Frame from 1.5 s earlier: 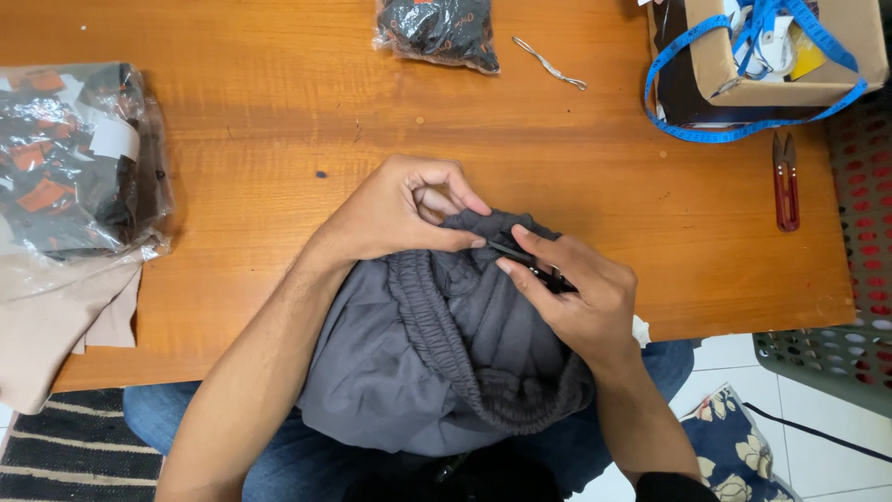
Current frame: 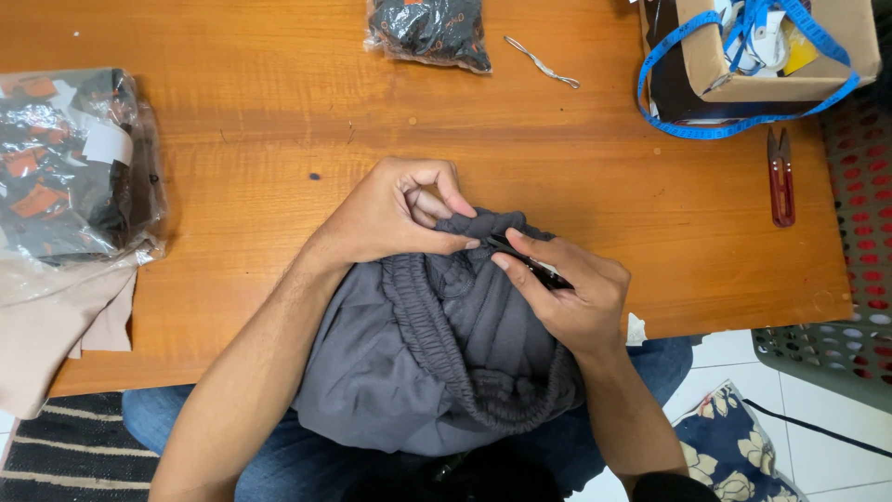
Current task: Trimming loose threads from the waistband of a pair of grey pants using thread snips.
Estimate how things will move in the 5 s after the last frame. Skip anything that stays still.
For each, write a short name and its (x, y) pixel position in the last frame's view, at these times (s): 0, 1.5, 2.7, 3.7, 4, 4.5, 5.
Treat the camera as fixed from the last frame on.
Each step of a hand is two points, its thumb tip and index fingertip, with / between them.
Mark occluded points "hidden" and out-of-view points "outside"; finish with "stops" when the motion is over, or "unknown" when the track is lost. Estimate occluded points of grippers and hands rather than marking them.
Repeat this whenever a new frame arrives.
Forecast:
black thread snips: (532, 264) (574, 257) (588, 152) (549, 169) (550, 167) (560, 161) (550, 173)
left hand: (467, 253)/(469, 216) (473, 236)/(481, 197) (472, 215)/(480, 206) (481, 216)/(476, 210) (468, 199)/(466, 192) (482, 220)/(479, 174) (471, 211)/(489, 165)
right hand: (502, 254)/(507, 232) (530, 252)/(546, 225) (539, 185)/(526, 158) (503, 211)/(502, 199) (507, 211)/(508, 200) (511, 198)/(507, 184) (503, 191)/(497, 176)

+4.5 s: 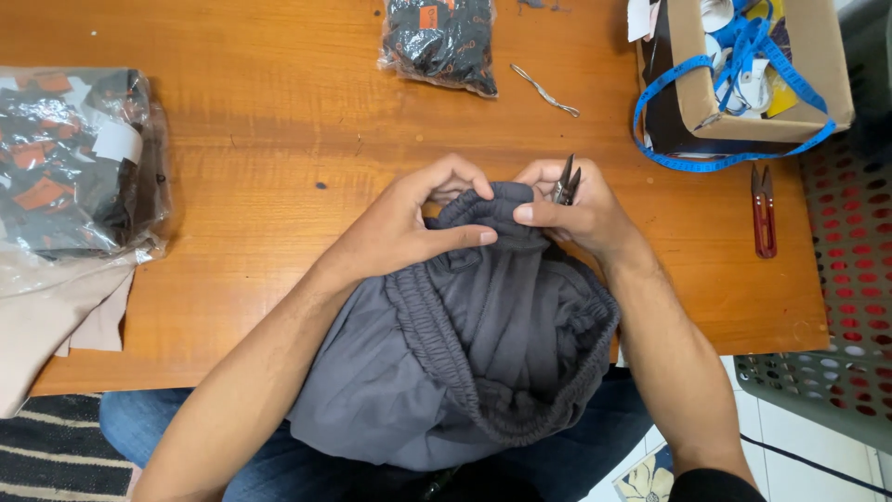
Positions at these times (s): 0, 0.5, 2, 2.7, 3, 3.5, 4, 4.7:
black thread snips: (564, 184) (554, 195) (526, 221) (529, 221) (533, 222) (575, 172) (517, 216) (550, 169)
left hand: (491, 236)/(491, 192) (480, 226)/(500, 184) (472, 237)/(500, 190) (472, 237)/(500, 189) (473, 236)/(500, 189) (478, 237)/(506, 186) (482, 240)/(501, 185) (488, 240)/(509, 181)
right hand: (516, 217)/(513, 203) (508, 210)/(503, 195) (495, 230)/(498, 218) (495, 228)/(498, 219) (499, 228)/(501, 222) (547, 173)/(550, 144) (487, 230)/(489, 219) (520, 169)/(509, 174)

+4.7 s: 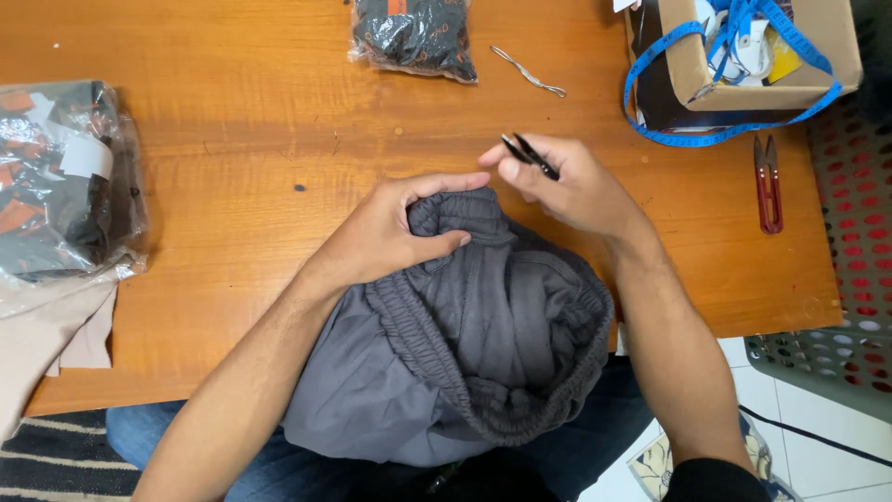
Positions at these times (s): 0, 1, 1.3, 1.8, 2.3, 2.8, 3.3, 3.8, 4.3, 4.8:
grey pants: (449, 343) (450, 339) (450, 342) (451, 341) (447, 341) (454, 330) (446, 310) (449, 316) stops
black thread snips: (531, 156) (534, 167) (533, 167) (548, 164) (540, 164) (590, 136) (686, 103) (576, 128) (609, 123) (596, 134)
left hand: (468, 236)/(486, 173) (461, 211)/(445, 221) (424, 137)/(453, 209) (466, 230)/(448, 229) (447, 206)/(451, 221) (416, 273)/(418, 231) (250, 269)/(265, 261) (341, 219)/(361, 181) (458, 230)/(456, 212) (448, 234)/(439, 212)
right hand: (500, 158)/(489, 164) (502, 208)/(510, 201) (499, 210)/(505, 201) (511, 205)/(520, 197) (501, 208)/(514, 201) (541, 169)/(553, 161) (623, 130)/(640, 130) (535, 157)/(545, 146) (557, 150)/(572, 139) (542, 159)/(560, 153)

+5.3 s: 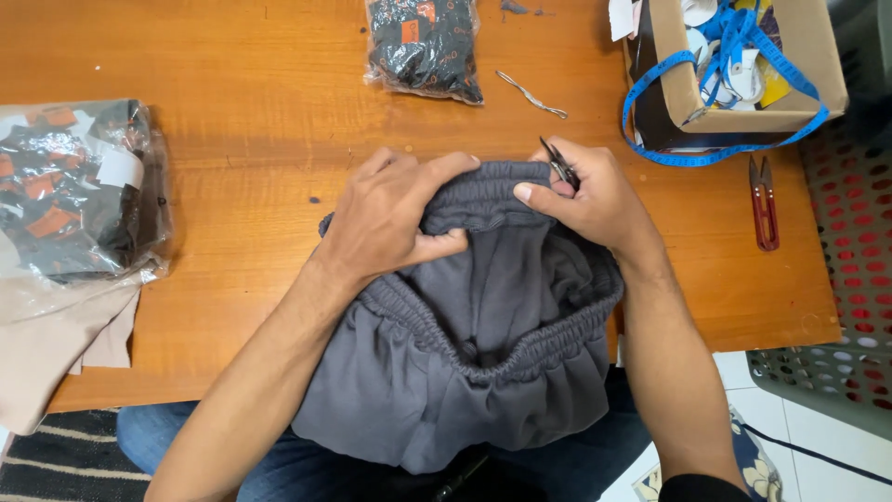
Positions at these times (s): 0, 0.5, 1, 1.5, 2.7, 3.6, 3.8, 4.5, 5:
black thread snips: (560, 165) (531, 194) (544, 191) (537, 204) hidden hidden hidden hidden hidden
left hand: (464, 225)/(470, 162) (469, 199)/(459, 208) (476, 209)/(491, 204) (486, 213)/(490, 208) (480, 198)/(490, 192) (480, 194)/(490, 193) (480, 196)/(489, 192) (483, 196)/(489, 194) (481, 186)/(487, 181)
right hand: (521, 189)/(533, 180) (488, 224)/(491, 205) (505, 219)/(509, 213) (496, 231)/(496, 221) (517, 215)/(504, 219) (504, 214)/(499, 226) (502, 215)/(501, 226) (503, 215)/(499, 226) (516, 207)/(513, 217)

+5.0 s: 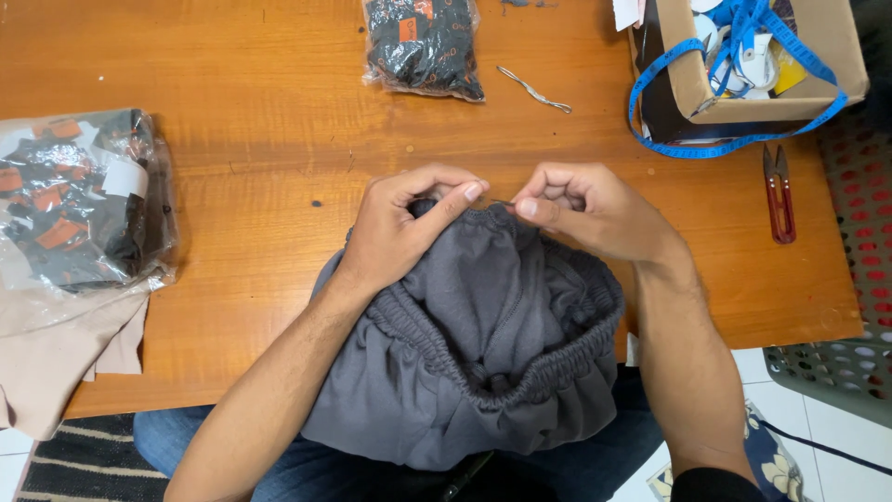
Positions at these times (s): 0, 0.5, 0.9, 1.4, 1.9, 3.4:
black thread snips: hidden (538, 137) (541, 197) (569, 166) (572, 167) (501, 191)
left hand: (483, 187)/(489, 182) (243, 92)/(149, 32) (479, 235)/(475, 224) (478, 220)/(449, 245) (464, 229)/(484, 183) (487, 221)/(488, 209)
right hand: (520, 207)/(518, 217) (549, 143)/(541, 158) (512, 238)/(507, 219) (521, 203)/(566, 184) (521, 213)/(564, 186) (510, 189)/(500, 193)

